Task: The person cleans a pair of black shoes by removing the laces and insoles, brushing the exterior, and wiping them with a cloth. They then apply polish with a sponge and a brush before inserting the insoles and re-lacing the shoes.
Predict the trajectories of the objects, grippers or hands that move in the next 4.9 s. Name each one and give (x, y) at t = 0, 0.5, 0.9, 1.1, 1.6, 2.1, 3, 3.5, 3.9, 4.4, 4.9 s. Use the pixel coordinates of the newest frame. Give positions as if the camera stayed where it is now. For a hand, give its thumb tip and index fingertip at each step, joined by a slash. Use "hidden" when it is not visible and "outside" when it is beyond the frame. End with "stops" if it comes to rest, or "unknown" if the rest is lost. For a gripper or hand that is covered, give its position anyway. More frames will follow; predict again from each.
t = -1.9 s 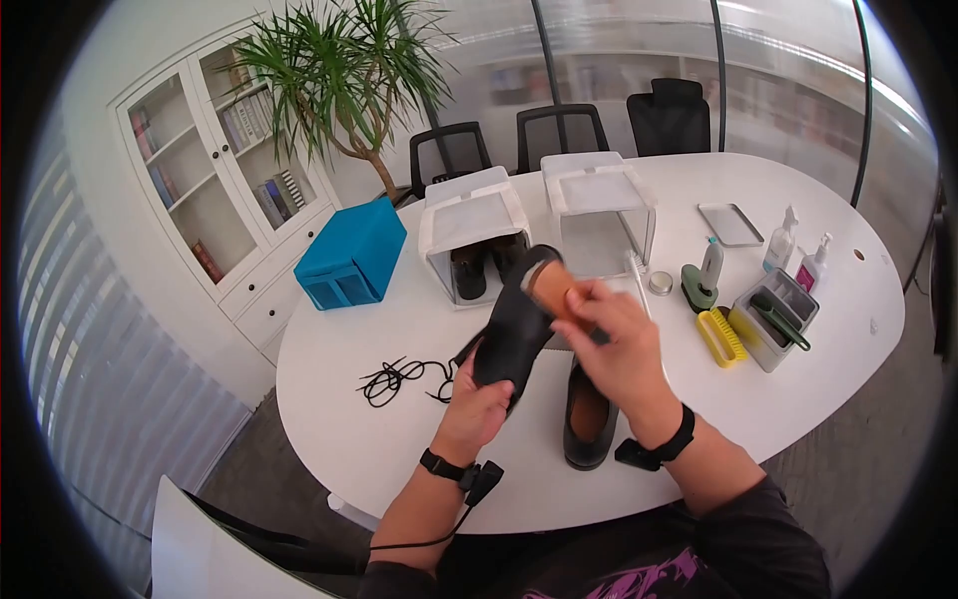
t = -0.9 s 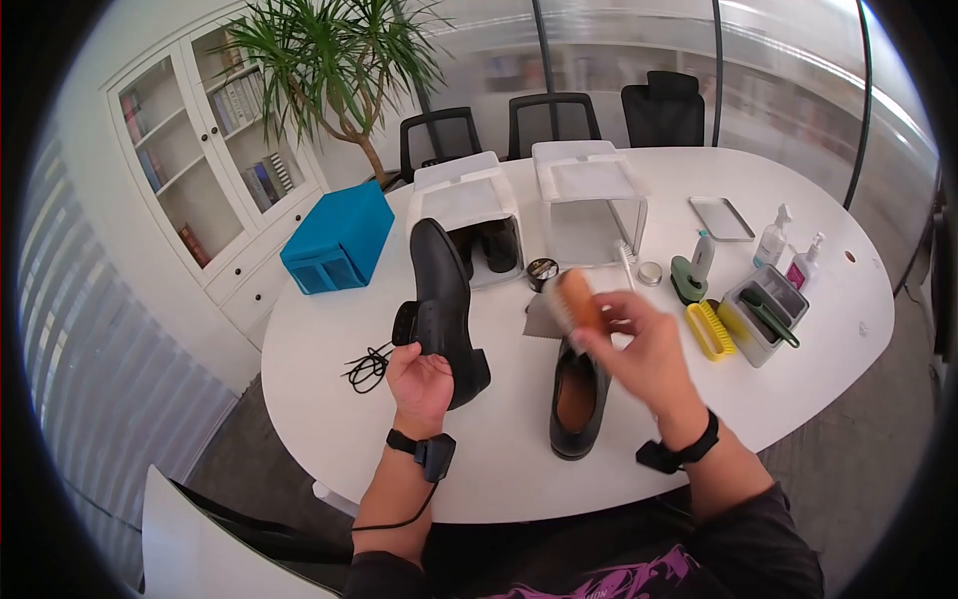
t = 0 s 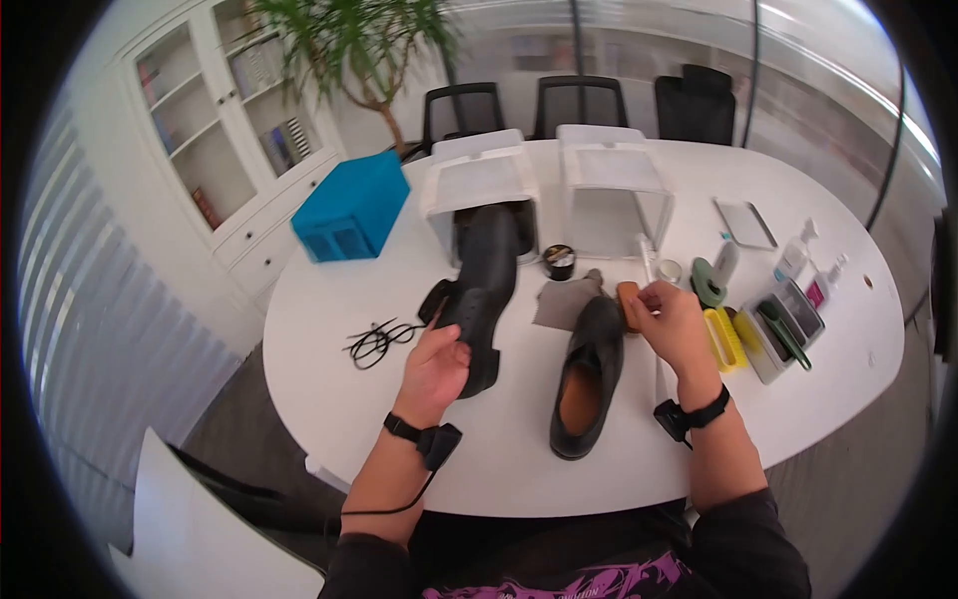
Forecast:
black leather shoe: (479, 299) (476, 282) (480, 291) (485, 293) (493, 298) (512, 329) (455, 294) (452, 292) stops
black leather shoe: (588, 374) (588, 374) (588, 374) (589, 377) (654, 203) (629, 169) (597, 316) (580, 339) (589, 315) (589, 315) (601, 301)
left hand: (453, 330)/(457, 294) (469, 344)/(464, 291) (470, 346)/(470, 305) (470, 348)/(472, 305) (475, 354)/(480, 308) (476, 361)/(472, 334) (438, 344)/(436, 311) (430, 341)/(426, 313) (424, 337)/(421, 305) (458, 322)/(451, 281) (450, 317)/(442, 285)
right hand: (633, 299)/(643, 300) (565, 365)/(576, 349) (591, 376)/(601, 350) (602, 364)/(607, 353) (678, 154)/(679, 155) (647, 125)/(650, 124) (609, 285)/(618, 284) (546, 321)/(560, 307) (485, 375)/(486, 362) (640, 281)/(648, 271) (569, 374)/(587, 353)

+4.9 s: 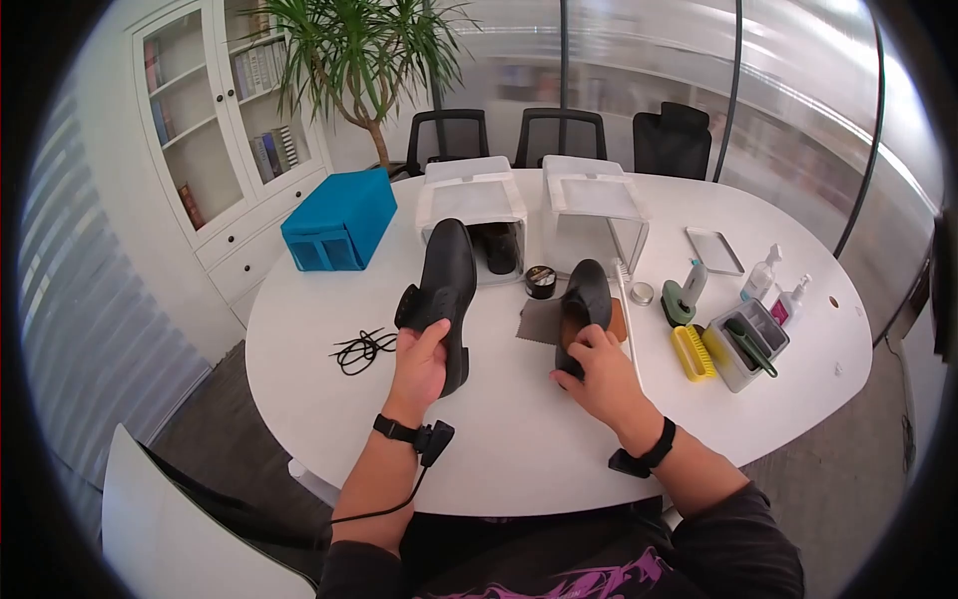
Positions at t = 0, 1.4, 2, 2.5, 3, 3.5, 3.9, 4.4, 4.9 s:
black leather shoe: (443, 299) (454, 286) (471, 320) (472, 321) (475, 316) (466, 307) (464, 313) (458, 325) (450, 317)
black leather shoe: (582, 314) (397, 315) stops
gray cloth: (539, 320) (539, 322) (543, 375) stops
small gray bottle: (695, 282) (695, 282) (695, 282) (691, 273) (662, 251) (511, 272) (498, 293) (499, 348) (499, 379)
left hand: (446, 323)/(439, 294) (484, 349)/(468, 313) (469, 326)/(475, 310) (436, 317)/(450, 308) (422, 323)/(436, 335) (463, 333)/(474, 306) (451, 322)/(469, 307) (439, 317)/(463, 304) (443, 317)/(457, 317)
right hand: (554, 379)/(571, 360) (544, 339)/(550, 327) (627, 303)/(635, 293) (683, 272)/(695, 265) (658, 252)/(668, 242) (504, 286)/(502, 257) (490, 305)/(492, 280) (489, 359)/(483, 339) (496, 392)/(484, 372)

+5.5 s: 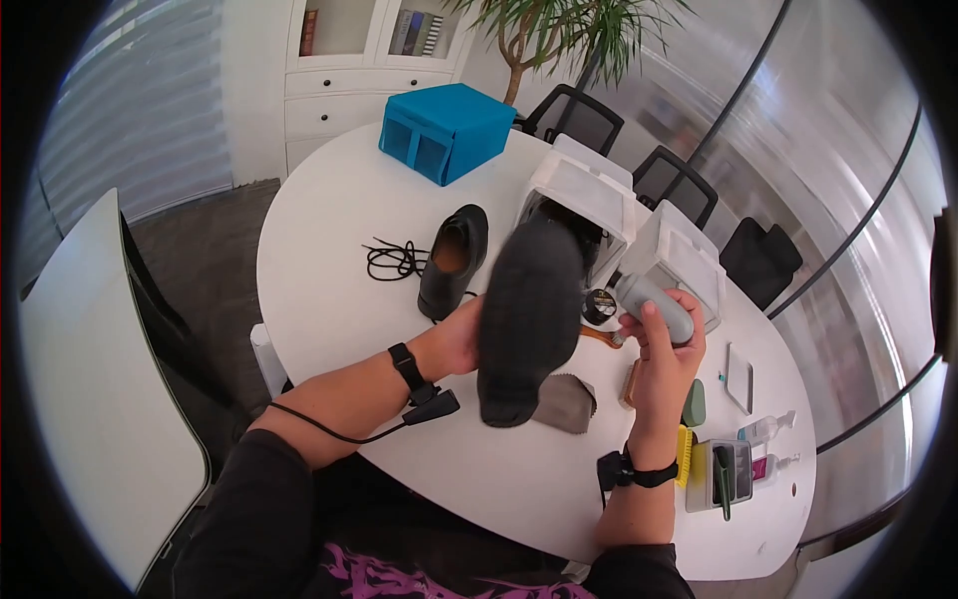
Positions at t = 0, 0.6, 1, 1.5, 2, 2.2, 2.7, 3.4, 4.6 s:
black leather shoe: (530, 317) (444, 317) (423, 286) (452, 270) (524, 283) (538, 293) (555, 330) (528, 282) (541, 403)
gray cloth: (564, 403) (564, 403) (564, 403) (564, 403) (564, 403) (553, 402) (632, 298) (513, 332) (618, 362)
small gray bottle: (656, 307) (627, 342) (608, 352) (644, 350) (599, 320) stops
left hand: (506, 283)/(537, 294) (496, 324)/(482, 315) (466, 333)/(469, 326) (453, 278)/(477, 265) (484, 252)/(524, 259) (495, 258)/(530, 263) (534, 321)/(560, 322) (484, 266)/(526, 308) (551, 367)/(561, 393)
right hand: (647, 303)/(656, 291) (581, 344)/(586, 327) (562, 356)/(561, 342) (604, 357)/(607, 345) (568, 385)/(591, 355) (557, 403)/(577, 386) (643, 323)/(659, 311) (516, 366)/(528, 334) (619, 370)/(620, 353)

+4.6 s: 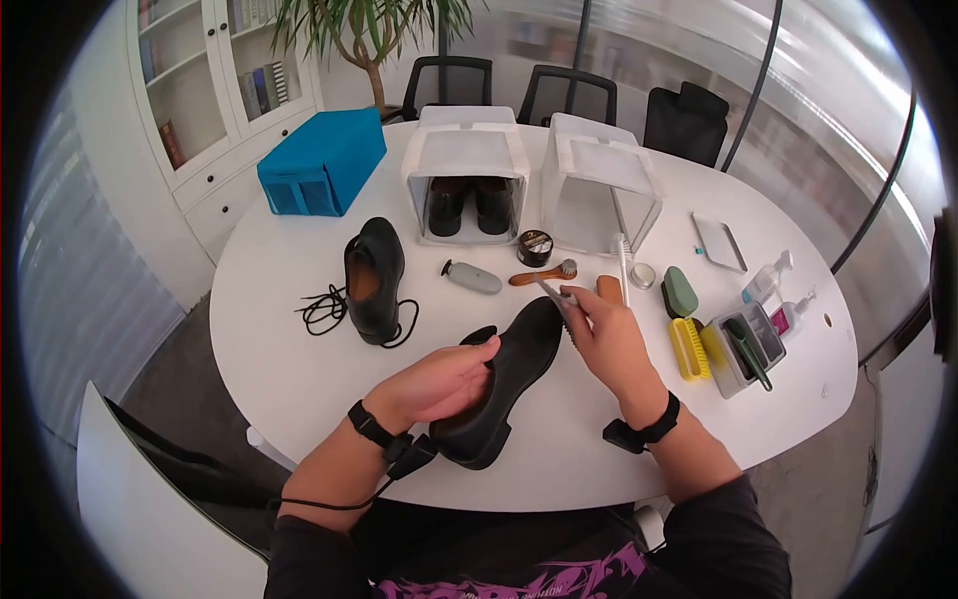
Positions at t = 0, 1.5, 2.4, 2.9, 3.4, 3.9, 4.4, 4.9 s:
black leather shoe: (504, 377) (488, 387) (504, 382) (507, 374) (497, 340) (489, 338) (500, 320) (489, 336)
gray cloth: (558, 301) (504, 356) (534, 327) (517, 328) (477, 424) (495, 455) (488, 365) (489, 445)
left hand: (494, 339)/(521, 357) (477, 313)/(514, 331) (487, 324)/(506, 353) (478, 319)/(516, 328) (455, 303)/(499, 318) (447, 298)/(490, 301) (465, 313)/(506, 324) (454, 302)/(492, 305)
right hand: (568, 307)/(562, 289) (537, 365)/(507, 340) (560, 334)/(543, 312) (548, 349)/(530, 321) (528, 411)/(489, 399) (534, 446)/(513, 443) (532, 384)/(508, 358) (532, 439)/(516, 437)

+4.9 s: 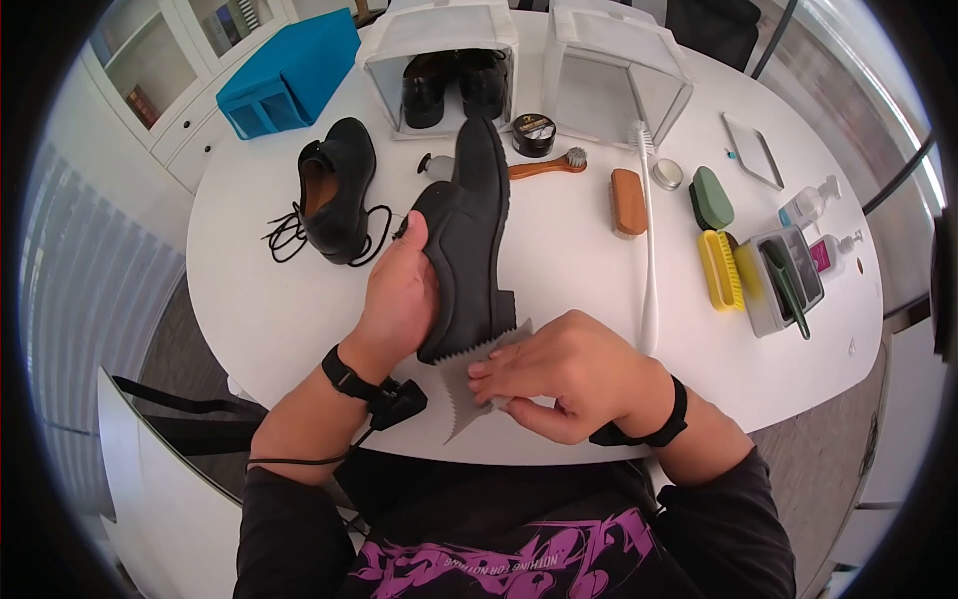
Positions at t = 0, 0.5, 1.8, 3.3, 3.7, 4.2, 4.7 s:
black leather shoe: (465, 247) (507, 275) (502, 321) (513, 323) (517, 294) (506, 264) (531, 295)
gray cloth: (476, 382) (520, 210) (521, 255) (534, 237) (671, 188) (604, 195) (662, 165)
left hand: (413, 206)/(470, 206) (396, 234)/(454, 232) (417, 254)/(443, 278) (461, 270)/(496, 282) (460, 246)/(499, 261) (453, 228)/(497, 239) (482, 260)/(520, 265)
right hand: (519, 392)/(496, 390) (562, 244)/(537, 246) (535, 312)/(516, 300) (591, 272)/(557, 263) (711, 221)/(668, 178) (616, 217)/(588, 232) (702, 211)/(664, 176)

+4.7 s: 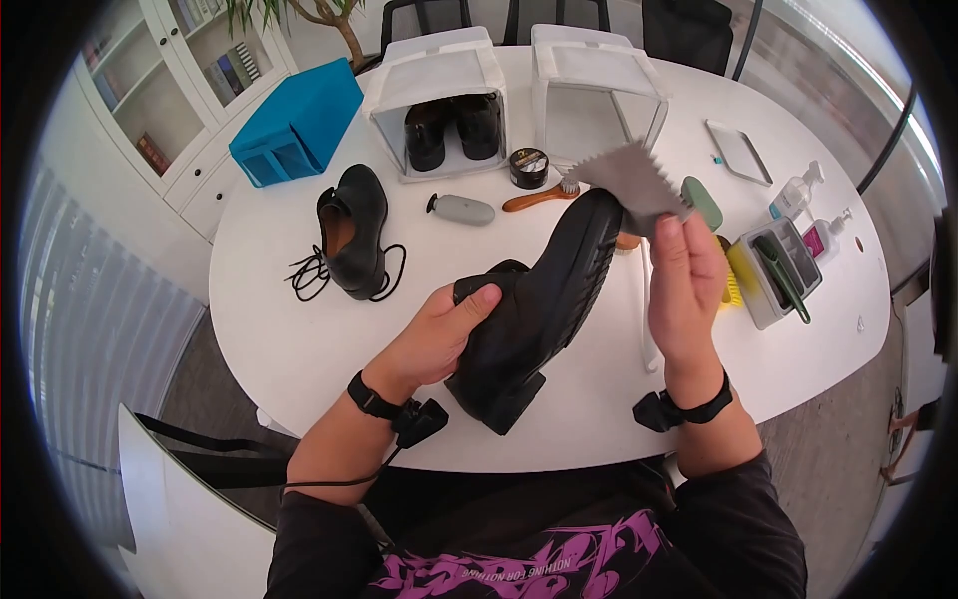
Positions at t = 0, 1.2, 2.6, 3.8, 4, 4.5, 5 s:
black leather shoe: (536, 310) (473, 246) (525, 297) (502, 273) (488, 270) (441, 247) (401, 244)
gray cloth: (632, 183) (471, 350) (616, 207) (575, 237) (549, 266) (508, 288) (496, 317)
left hand: (489, 283)/(524, 286) (411, 232)/(469, 233) (465, 260)/(513, 270) (438, 244)/(489, 251) (429, 239)/(481, 243) (372, 224)/(421, 212) (333, 235)/(373, 208)
right hand: (670, 216)/(635, 192) (505, 381)/(476, 366) (653, 204)/(610, 189) (578, 237)/(555, 241) (559, 257)/(536, 266) (521, 302)/(498, 312) (510, 321)/(497, 342)

